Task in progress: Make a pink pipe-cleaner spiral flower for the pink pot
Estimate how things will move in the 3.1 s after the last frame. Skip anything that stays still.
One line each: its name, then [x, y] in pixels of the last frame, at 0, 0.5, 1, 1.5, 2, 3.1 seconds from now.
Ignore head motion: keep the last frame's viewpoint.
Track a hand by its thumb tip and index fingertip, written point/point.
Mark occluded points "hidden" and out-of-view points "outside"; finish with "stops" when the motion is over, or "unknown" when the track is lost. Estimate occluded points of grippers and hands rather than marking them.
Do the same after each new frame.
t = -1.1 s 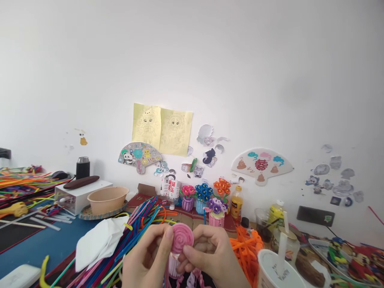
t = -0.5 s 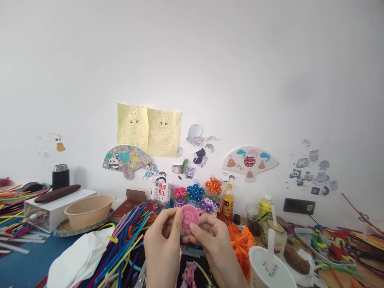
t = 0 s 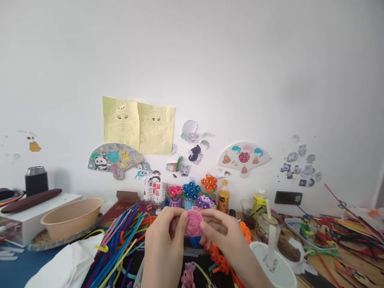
pink pipe-cleaner spiral: [193, 222] [205, 231] [206, 238] [203, 238] [195, 231] [196, 263]
left hand: [187, 211]/[189, 222] [198, 215]/[201, 228] [203, 221]/[205, 234] [202, 222]/[205, 233] [194, 221]/[195, 228] [189, 252]/[193, 261]
right hand: [198, 224]/[195, 220] [211, 223]/[209, 223] [206, 230]/[206, 230] [202, 234]/[205, 234] [196, 226]/[197, 228] [197, 259]/[197, 258]

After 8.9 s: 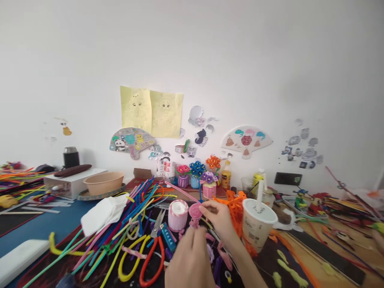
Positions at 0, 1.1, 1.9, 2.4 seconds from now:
pink pipe-cleaner spiral: [196, 211] [201, 202] [199, 210] [197, 219]
left hand: [197, 229]/[196, 218] [196, 198]/[197, 202] [196, 202]/[196, 210] [196, 209]/[198, 218]
right hand: [199, 206]/[199, 209] [205, 200]/[205, 203] [201, 207]/[201, 211] [200, 215]/[201, 219]

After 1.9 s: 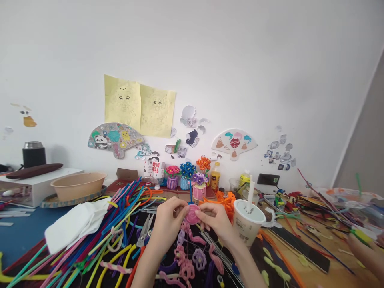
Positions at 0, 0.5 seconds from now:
pink pipe-cleaner spiral: [193, 214] [190, 225]
left hand: [190, 206]/[190, 215] [189, 214]/[191, 223]
right hand: [195, 212]/[194, 215] [193, 220]/[194, 224]

